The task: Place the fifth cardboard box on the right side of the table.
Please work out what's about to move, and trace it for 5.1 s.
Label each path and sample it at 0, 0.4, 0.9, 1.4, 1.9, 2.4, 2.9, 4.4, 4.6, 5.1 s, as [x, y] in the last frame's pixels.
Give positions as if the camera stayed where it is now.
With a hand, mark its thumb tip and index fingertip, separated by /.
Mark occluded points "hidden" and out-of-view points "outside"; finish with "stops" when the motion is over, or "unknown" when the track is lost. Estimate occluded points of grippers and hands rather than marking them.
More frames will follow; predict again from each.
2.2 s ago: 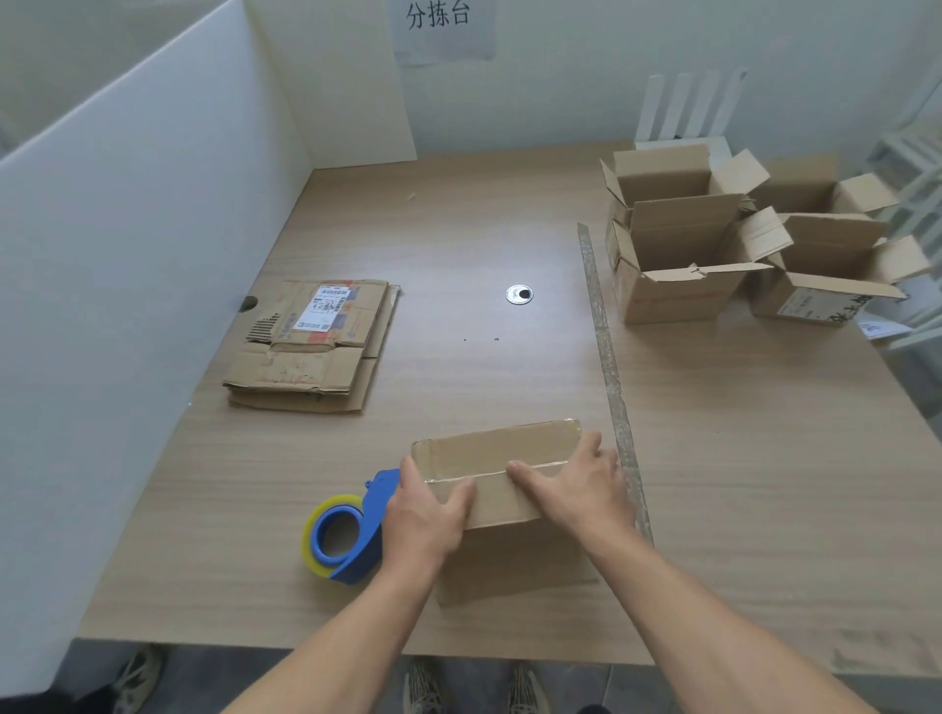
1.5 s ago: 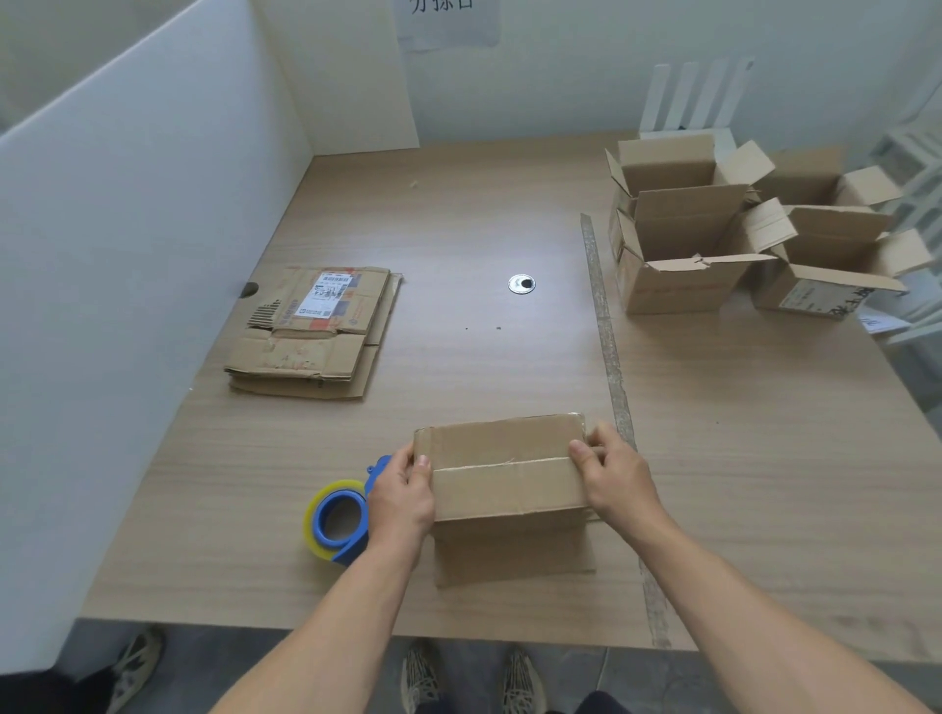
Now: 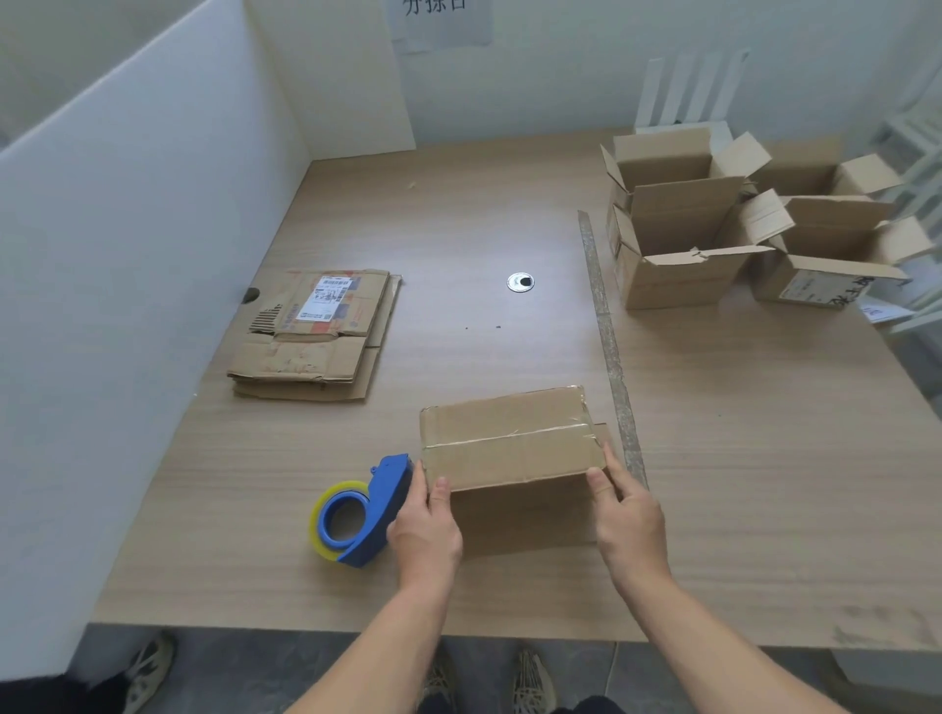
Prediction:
brown cardboard box with white shipping label: [515, 468] [515, 485] [496, 421] [499, 425] [499, 409] [500, 370] [498, 374] [548, 451] [549, 440] [544, 445]
left hand: [438, 475]/[415, 456] [439, 479]/[426, 444] [414, 448]/[403, 416] [408, 439]/[403, 419] [403, 435]/[421, 431] [438, 410]/[411, 390] [409, 398]/[394, 370] [449, 444]/[431, 410] [507, 448]/[453, 410] [419, 454]/[408, 426]
right hand: [589, 470]/[599, 443] [574, 445]/[580, 411] [586, 394]/[586, 387] [587, 427]/[585, 403] [583, 425]/[576, 394] [570, 404]/[585, 376] [572, 395]/[571, 369] [676, 438]/[675, 414] [556, 461]/[550, 446] [530, 519]/[528, 466]

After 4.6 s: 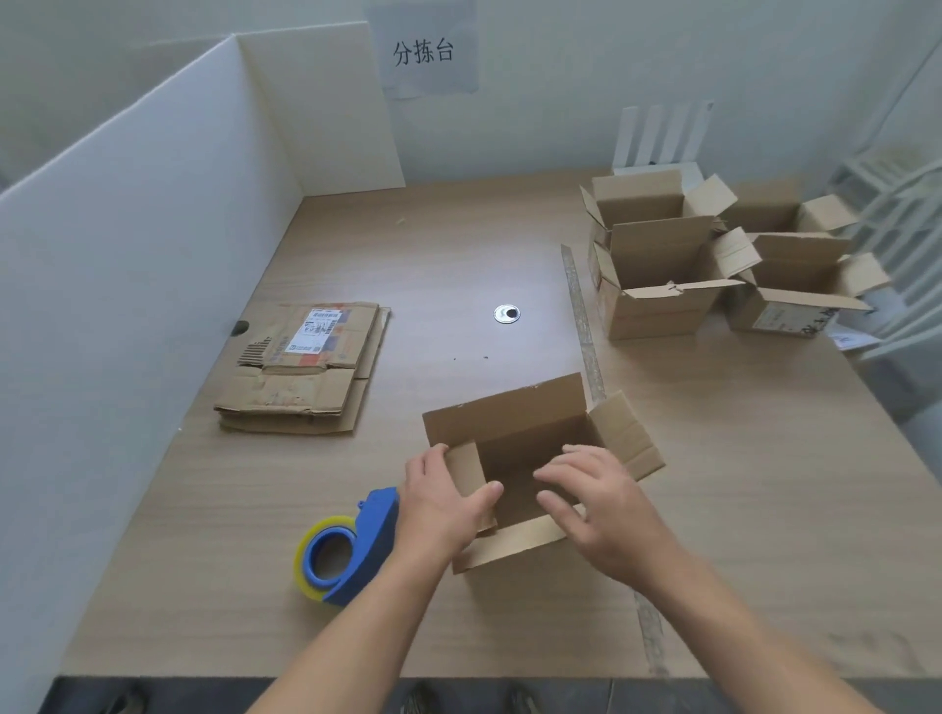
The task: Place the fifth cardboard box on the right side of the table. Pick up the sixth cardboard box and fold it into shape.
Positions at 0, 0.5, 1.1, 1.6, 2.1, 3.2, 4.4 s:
brown cardboard box with white shipping label: [536, 471] [531, 476] [548, 463] [571, 446] [710, 412] [855, 356] hidden
left hand: [495, 480]/[441, 443] [407, 488]/[397, 459] [456, 478]/[447, 453] [471, 456]/[461, 425] [574, 386]/[566, 364] [719, 375]/[693, 367] [308, 401]/[308, 394]
right hand: [543, 493]/[537, 478] [519, 552]/[516, 498] [509, 553]/[518, 504] [535, 539]/[536, 487] [681, 487]/[685, 433] [901, 425]/[885, 374] [367, 390]/[381, 385]

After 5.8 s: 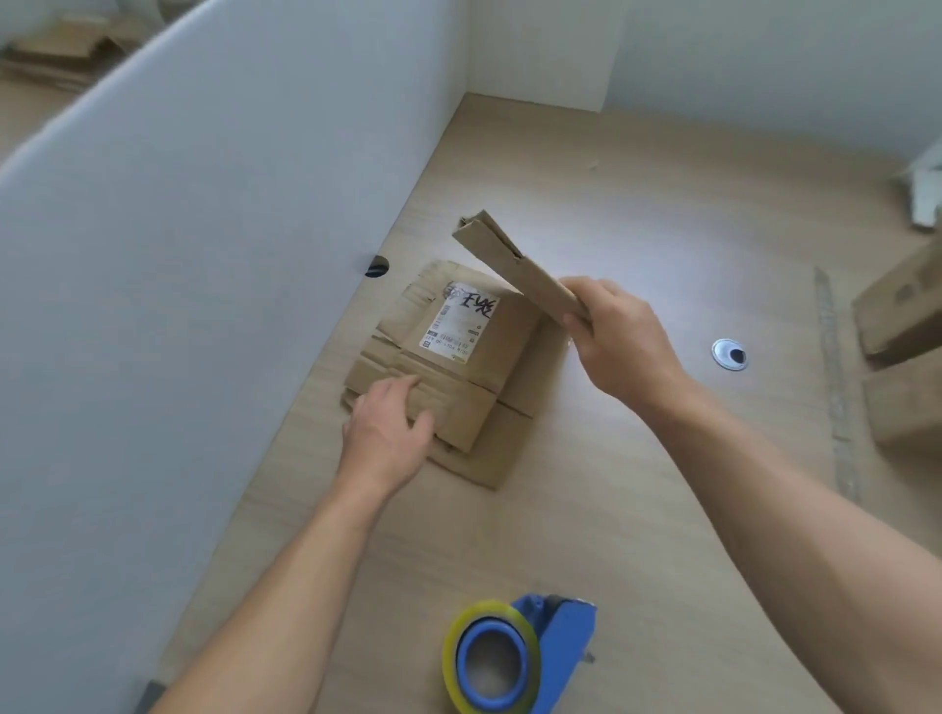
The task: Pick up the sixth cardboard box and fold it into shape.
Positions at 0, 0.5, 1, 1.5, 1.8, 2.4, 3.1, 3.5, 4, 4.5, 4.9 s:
cardboard box with red round logo: [521, 271] [683, 343] [816, 445] [798, 483] [774, 508] [752, 539] [762, 552] [747, 550] [750, 556] [742, 560] [763, 539]
left hand: [426, 412]/[414, 379] [621, 419]/[539, 343] outside/[843, 446] outside/[940, 498] [918, 543]/[885, 508] [811, 574]/[820, 579] [849, 640]/[847, 580] [807, 610]/[822, 528] [811, 615]/[783, 552] [821, 635]/[791, 571] [710, 595]/[696, 565]
right hand: [573, 313]/[552, 290] [901, 442]/outside outside outside outside outside outside outside outside/[892, 578] outside/[835, 582] outside/[939, 565]

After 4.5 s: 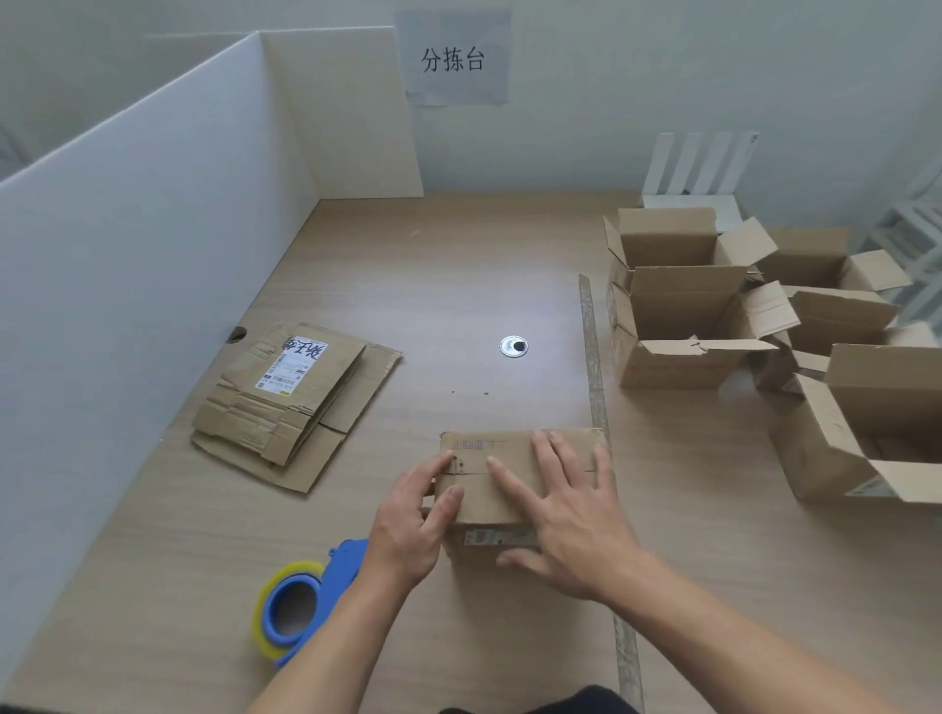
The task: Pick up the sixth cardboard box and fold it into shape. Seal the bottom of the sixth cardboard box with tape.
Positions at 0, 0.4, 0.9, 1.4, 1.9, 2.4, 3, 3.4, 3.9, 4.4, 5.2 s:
cardboard box with red round logo: [521, 493] [514, 469] [511, 471] [513, 528] [457, 600] [446, 608] [441, 614] [434, 629] [464, 638] [469, 645] [496, 638]
blue tape dispenser with yellowish roll: [305, 604] [305, 604] [305, 604] [305, 604] [305, 604] [302, 591] [305, 584] [316, 559] [377, 570] [423, 580] [438, 572]
left hand: [459, 485]/[451, 452] [424, 493]/[426, 480] [438, 475]/[422, 472] [430, 545]/[417, 536] [397, 627]/[384, 593] [327, 614]/[323, 545] [343, 600]/[324, 536] [321, 616]/[345, 557] [351, 603]/[406, 608] [404, 616]/[460, 578] [413, 615]/[477, 573]
right hand: [497, 559]/[504, 462] [522, 496]/[522, 420] [548, 498]/[552, 420] [508, 553]/[502, 473] [452, 629]/[450, 546] [491, 625]/[455, 543] [431, 624]/[455, 549] [449, 605]/[458, 545] [459, 591]/[456, 554] [540, 593]/[539, 598] [592, 570]/[594, 606]

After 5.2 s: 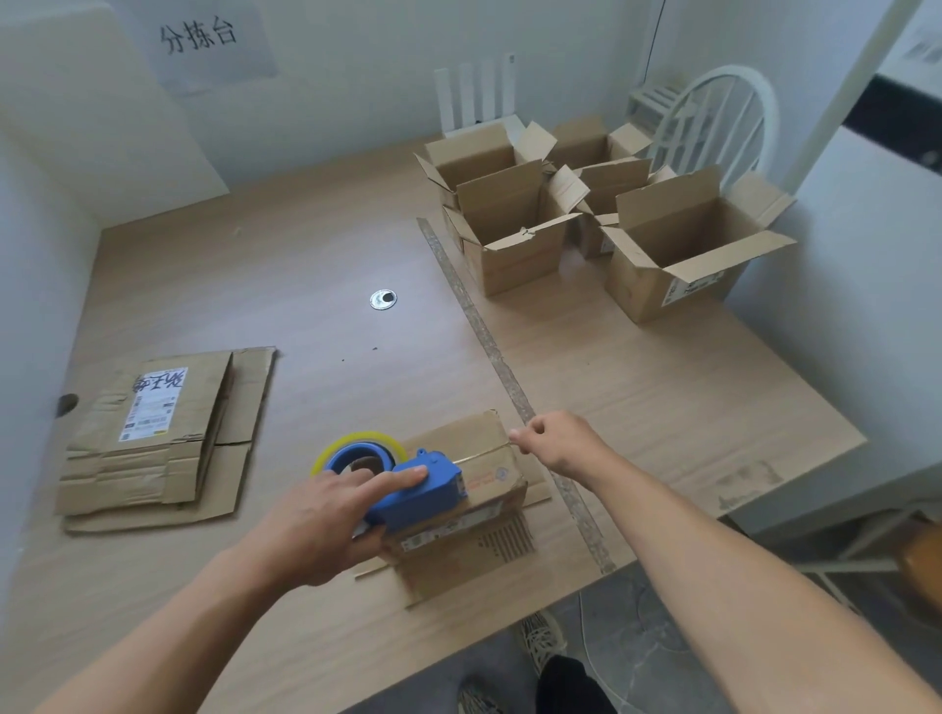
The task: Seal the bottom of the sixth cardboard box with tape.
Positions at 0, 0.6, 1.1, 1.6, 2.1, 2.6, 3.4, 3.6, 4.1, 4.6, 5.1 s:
cardboard box with red round logo: [456, 501] [456, 501] [447, 502] [443, 499] [431, 501] [430, 503] [420, 487] [428, 476] [434, 477] [439, 471] [434, 458]
blue tape dispenser with yellowish roll: [389, 480] [389, 477] [390, 477] [347, 495] [262, 541] [242, 570] [308, 579] [333, 580] [339, 576] [348, 592] [323, 566]
left hand: [382, 524]/[421, 460] [384, 520]/[419, 458] [397, 512]/[418, 453] [340, 503]/[371, 449] [259, 530]/[293, 464] [237, 558]/[270, 506] [305, 566]/[322, 521] [326, 568]/[343, 519] [334, 556]/[342, 514] [337, 563]/[339, 524] [312, 571]/[285, 513]
right hand: [512, 427]/[525, 453] [514, 433]/[536, 434] [494, 428]/[507, 460] [491, 429]/[505, 455] [491, 431]/[500, 451] [488, 432]/[499, 458] [405, 514]/[402, 464] [396, 509]/[398, 459] [402, 551]/[390, 488] [422, 548]/[408, 499] [408, 521]/[393, 481]

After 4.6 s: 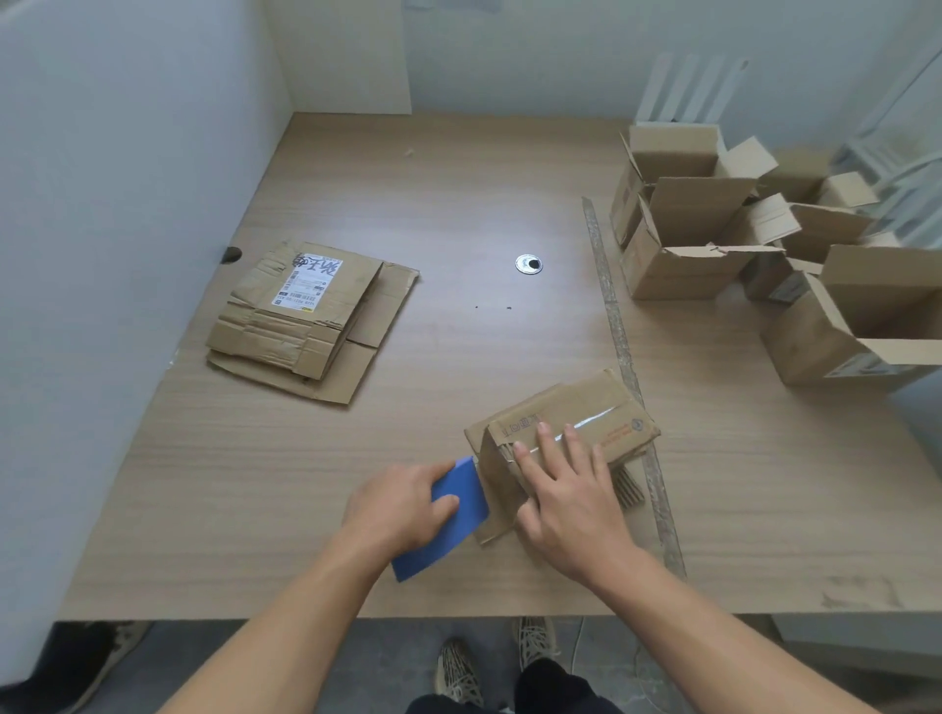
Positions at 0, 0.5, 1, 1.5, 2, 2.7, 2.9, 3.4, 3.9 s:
cardboard box with red round logo: [564, 448] [558, 433] [540, 423] [548, 417] stops
blue tape dispenser with yellowish roll: [437, 518] [427, 486] [418, 462] [430, 443] [442, 455] [464, 466] [447, 468] [461, 459] [465, 450]
left hand: [449, 490]/[454, 455] [428, 487]/[418, 426] [418, 468]/[411, 405] [432, 494]/[463, 446] [440, 506]/[481, 469] [447, 510]/[495, 454] [427, 501]/[480, 443] [467, 453]/[508, 413] [480, 441]/[516, 412]
right hand: [533, 511]/[523, 460] [519, 480]/[517, 438] [555, 469]/[531, 426] [543, 435]/[527, 402] [528, 455]/[518, 440] [578, 449]/[587, 459] [628, 462]/[638, 472] [612, 447]/[625, 465] [613, 452]/[621, 471]

